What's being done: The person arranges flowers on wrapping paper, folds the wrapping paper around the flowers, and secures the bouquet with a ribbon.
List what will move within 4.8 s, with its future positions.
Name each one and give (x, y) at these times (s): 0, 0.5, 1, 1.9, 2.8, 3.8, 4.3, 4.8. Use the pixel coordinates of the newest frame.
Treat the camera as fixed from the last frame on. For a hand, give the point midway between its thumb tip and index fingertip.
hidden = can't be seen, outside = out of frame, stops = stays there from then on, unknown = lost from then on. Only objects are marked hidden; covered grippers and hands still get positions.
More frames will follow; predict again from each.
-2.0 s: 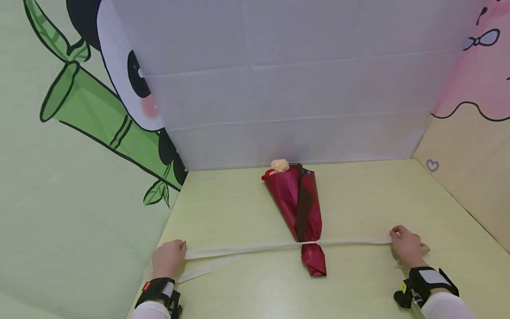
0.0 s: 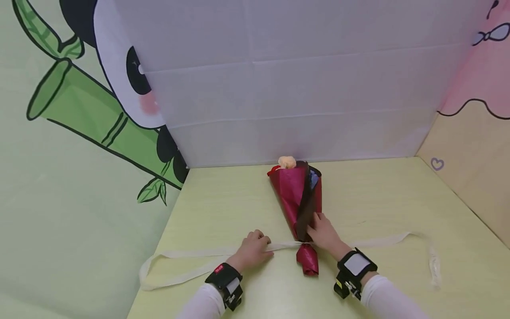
flower bouquet in dark red wrapping paper: (299, 209) (295, 209) (297, 214) (295, 220) stops
long cream ribbon: (292, 245) (281, 257) (281, 257) (281, 257) (281, 257) (248, 272) (286, 267) (287, 264)
left hand: (263, 249) (286, 237) (290, 249) unknown
right hand: (299, 220) (289, 223) (283, 211) (276, 225) (273, 233) (281, 212) (299, 223) (323, 248)

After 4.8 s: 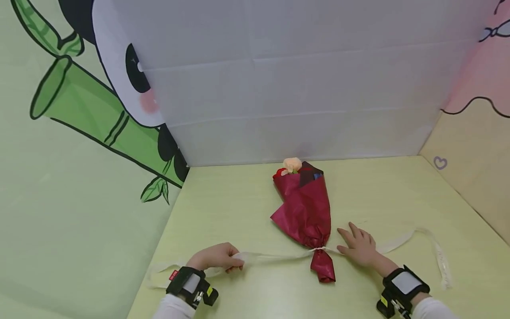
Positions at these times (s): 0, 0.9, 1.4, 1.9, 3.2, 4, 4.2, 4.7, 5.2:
long cream ribbon: (304, 254) (311, 247) (309, 249) (308, 250) (306, 251) (303, 251) (303, 251) (296, 243) (296, 243)
left hand: (236, 264) (246, 225) (256, 208) (261, 205) (289, 213) (285, 214) (285, 214) (282, 214) (280, 211)
right hand: (329, 238) (376, 248) (373, 246) (386, 228) (285, 211) (317, 228) (303, 217) (284, 212) (282, 214)

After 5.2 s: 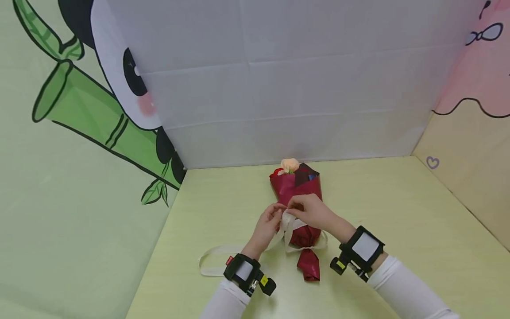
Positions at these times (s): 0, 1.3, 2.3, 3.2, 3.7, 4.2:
left hand: (277, 210) (267, 208) (301, 293) unknown
right hand: (279, 212) (282, 214) (285, 208) (287, 208) (295, 211) (296, 241)

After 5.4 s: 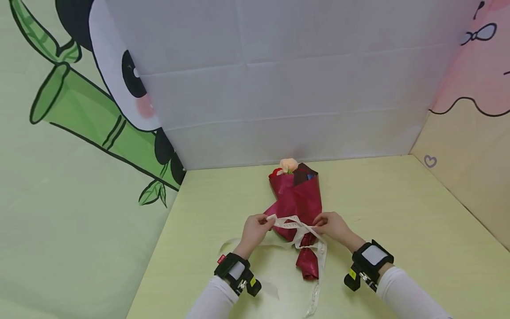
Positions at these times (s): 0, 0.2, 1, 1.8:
left hand: (266, 221) (265, 221) (255, 224) (238, 235)
right hand: (305, 228) (304, 228) (311, 228) (329, 237)

